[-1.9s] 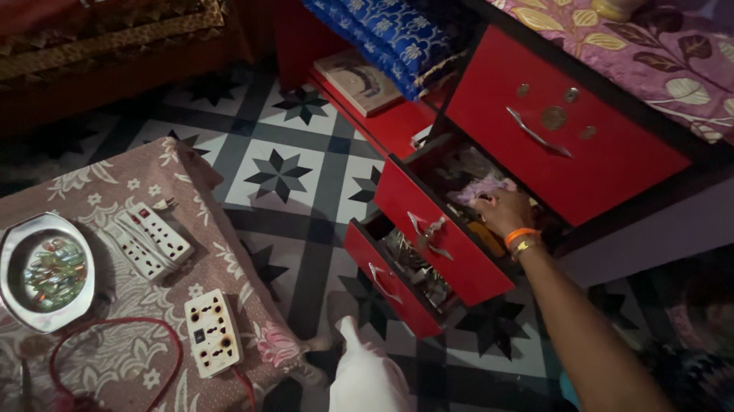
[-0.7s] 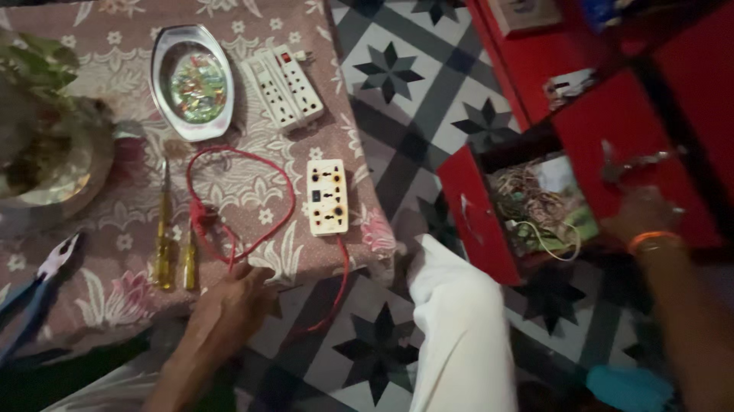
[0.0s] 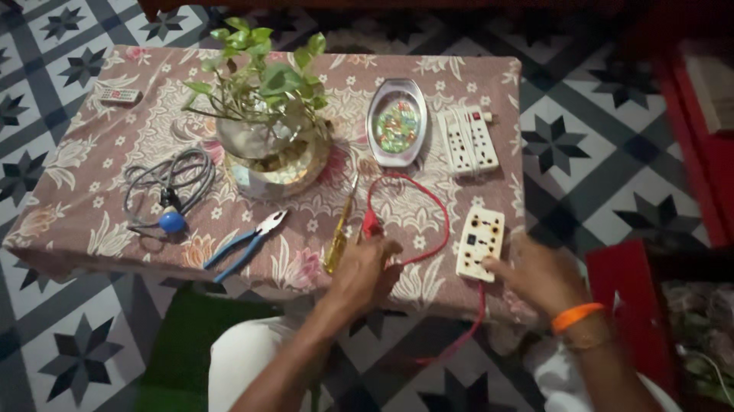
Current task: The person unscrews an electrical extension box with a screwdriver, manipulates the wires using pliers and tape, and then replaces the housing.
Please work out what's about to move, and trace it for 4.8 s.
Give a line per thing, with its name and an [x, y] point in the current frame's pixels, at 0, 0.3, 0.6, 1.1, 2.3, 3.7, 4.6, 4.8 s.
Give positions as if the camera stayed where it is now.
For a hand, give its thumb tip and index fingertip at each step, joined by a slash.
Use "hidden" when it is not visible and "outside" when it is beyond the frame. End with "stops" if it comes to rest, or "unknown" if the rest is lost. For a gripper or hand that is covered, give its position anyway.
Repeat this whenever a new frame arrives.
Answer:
cream extension box with scorched sockets and red cord: [481, 243] [501, 251] [499, 236] [485, 239] stops
white power strips bundled with white cord: [468, 141] [468, 141] [468, 141] [468, 141] [524, 398] outside outside outside
left hand: [396, 267]/[396, 250] [386, 254]/[385, 249] [403, 249]/[399, 240] [395, 235]/[390, 251] outside/[468, 374] outside outside outside
right hand: [489, 266]/[519, 257] [482, 264]/[535, 239] [477, 250]/[523, 211] [477, 215]/[528, 170] outside outside outside outside/[546, 402]

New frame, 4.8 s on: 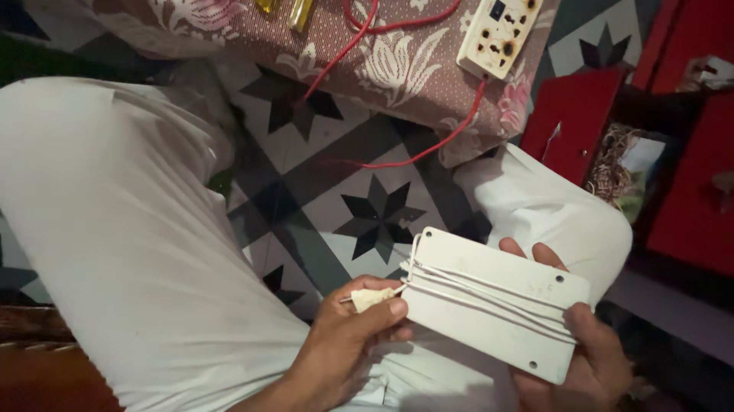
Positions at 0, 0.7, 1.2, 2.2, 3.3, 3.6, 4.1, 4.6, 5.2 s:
cream extension box with scorched sockets and red cord: [500, 31] [500, 31] [500, 31] [500, 31] [500, 31] [500, 31] [500, 31] [569, 33] [572, 68]
white power strips bundled with white cord: [495, 303] [490, 282] [525, 333] outside outside outside outside outside outside
left hand: [400, 303]/[404, 292] [398, 296]/[401, 288] [420, 310]/[424, 289] [448, 335]/[460, 309] [524, 184]/[581, 105] [426, 209]/[428, 177] [425, 219]/[429, 188] [442, 193]/[441, 166] [498, 148]/[483, 116]
right hand: [589, 306]/[534, 254] [581, 274]/[527, 233] [586, 299]/[558, 257] [589, 364]/[593, 294] [725, 43]/outside outside outside [504, 49]/[581, 9] [543, 92]/[536, 59]

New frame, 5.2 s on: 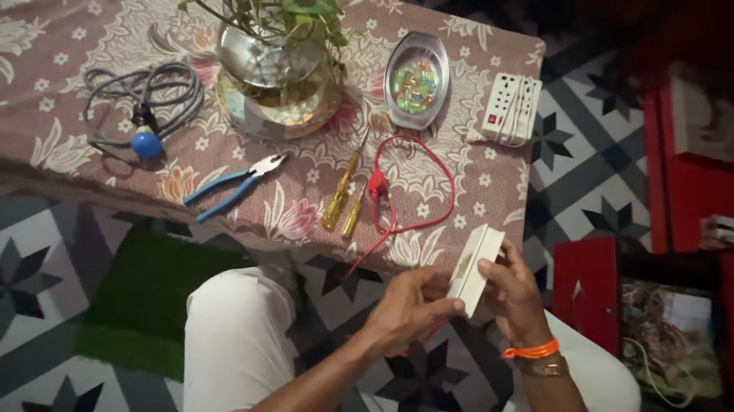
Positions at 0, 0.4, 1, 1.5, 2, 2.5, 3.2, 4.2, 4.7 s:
cream extension box with scorched sockets and red cord: [476, 270] [489, 271] [488, 272] [502, 278] [443, 214] [472, 252] [488, 272] [497, 261] [498, 261]
left hand: [458, 305]/[452, 276] [464, 310]/[466, 276] [471, 309]/[452, 298] [468, 316]/[469, 282] [423, 261]/[425, 242] [451, 280]/[456, 276] [462, 301]/[465, 295] [470, 318]/[451, 275] [472, 318]/[455, 278]
right hand: [487, 263]/[486, 236] [519, 244]/[484, 243] [523, 255]/[494, 247] [535, 281]/[521, 249] [597, 257]/[517, 224] [548, 254]/[493, 233] [518, 250]/[469, 236] [566, 252]/[486, 225] [565, 252]/[486, 225]

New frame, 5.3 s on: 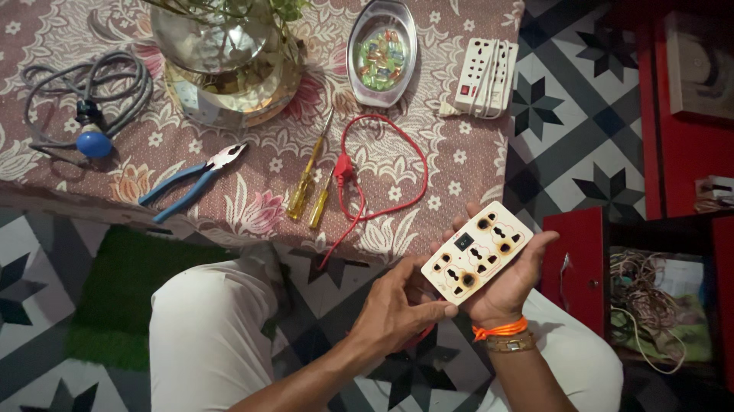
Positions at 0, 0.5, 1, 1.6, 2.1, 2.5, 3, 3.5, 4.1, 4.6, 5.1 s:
cream extension box with scorched sockets and red cord: [477, 253] [466, 255] [463, 254] [477, 242] [475, 243] [491, 272] [494, 353] [487, 357] [482, 362] [478, 357] [473, 352]
long yellow screwdriver: [310, 167] [310, 167] [310, 167] [310, 139] [312, 132] [427, 392] outside outside outside outside outside
left hand: [454, 313]/[436, 265] [458, 319]/[452, 255] [475, 326]/[471, 263] [315, 175]/[307, 162] [301, 154]/[294, 152] [377, 390]/[377, 355] outside outside outside outside outside
right hand: [558, 238]/[473, 208] [545, 231]/[461, 210] [524, 226]/[454, 218] [545, 210]/[474, 195] [536, 204]/[467, 192] [557, 241]/[488, 219] [564, 323]/[482, 292] [551, 332]/[477, 298] [537, 348]/[468, 302] [527, 340]/[467, 299] [524, 340]/[463, 295]

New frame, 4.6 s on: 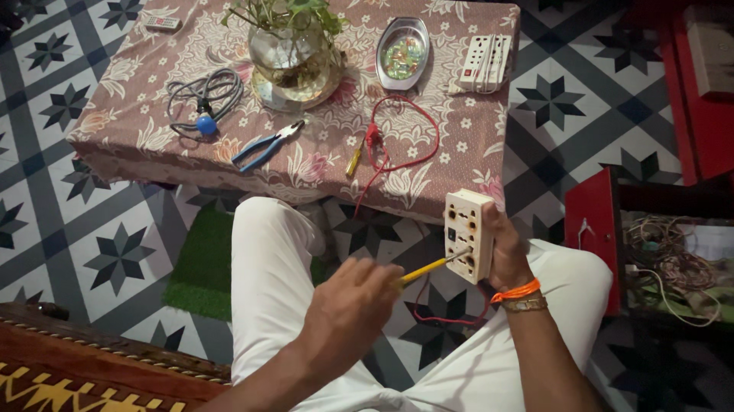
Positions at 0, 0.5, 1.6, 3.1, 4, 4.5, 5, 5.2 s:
long yellow screwdriver: [422, 271] [415, 268] [420, 258] [417, 251] [423, 243] [424, 240] [426, 228] [427, 228]
left hand: [394, 291]/[397, 269] [385, 292]/[392, 268] [391, 284]/[390, 271] [392, 271]/[395, 255] [388, 267]/[390, 253] [399, 257]/[389, 254] [390, 252]/[388, 239] [395, 253]/[393, 240]
right hand: [494, 204]/[460, 201] [492, 205]/[457, 201] [508, 201]/[461, 197] [508, 202]/[463, 196] [513, 204]/[466, 196] [508, 204]/[463, 198] [521, 202]/[478, 191] [515, 203]/[469, 196]

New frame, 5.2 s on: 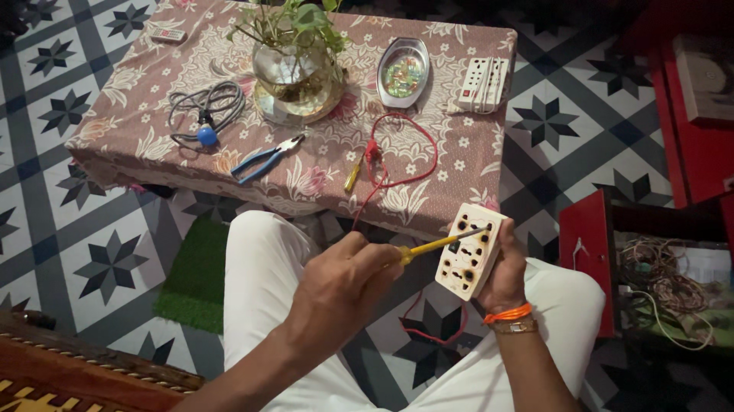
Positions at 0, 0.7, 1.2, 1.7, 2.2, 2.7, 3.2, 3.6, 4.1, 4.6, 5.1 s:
cream extension box with scorched sockets and red cord: [470, 252] [465, 251] [463, 248] [459, 254] [436, 183] [487, 204] [456, 211] [463, 204] [455, 213] stops
long yellow screwdriver: [430, 246] [422, 242] [411, 237] [390, 213] [307, 127] [344, 135] [326, 133] stops
short yellow screwdriver: [354, 173] [354, 173] [354, 173] [354, 173] [354, 173] [354, 173] [349, 155] [411, 172] [399, 174] [399, 177] [395, 173]
left hand: [398, 270]/[395, 257] [393, 252]/[391, 249] [379, 254]/[382, 247] [358, 227]/[366, 223] [293, 141]/[294, 136] [342, 164]/[337, 155] [354, 164]/[347, 163] [406, 187]/[402, 182] [396, 190]/[403, 177] [399, 192]/[398, 180] [394, 187]/[390, 179]
right hand: [515, 221]/[469, 212] [501, 224]/[462, 216] [494, 220]/[458, 214] [480, 231]/[467, 228] [414, 189]/[457, 153] [518, 163]/[472, 164] [492, 173]/[452, 174] [494, 168]/[461, 173] [479, 178]/[452, 185] stops

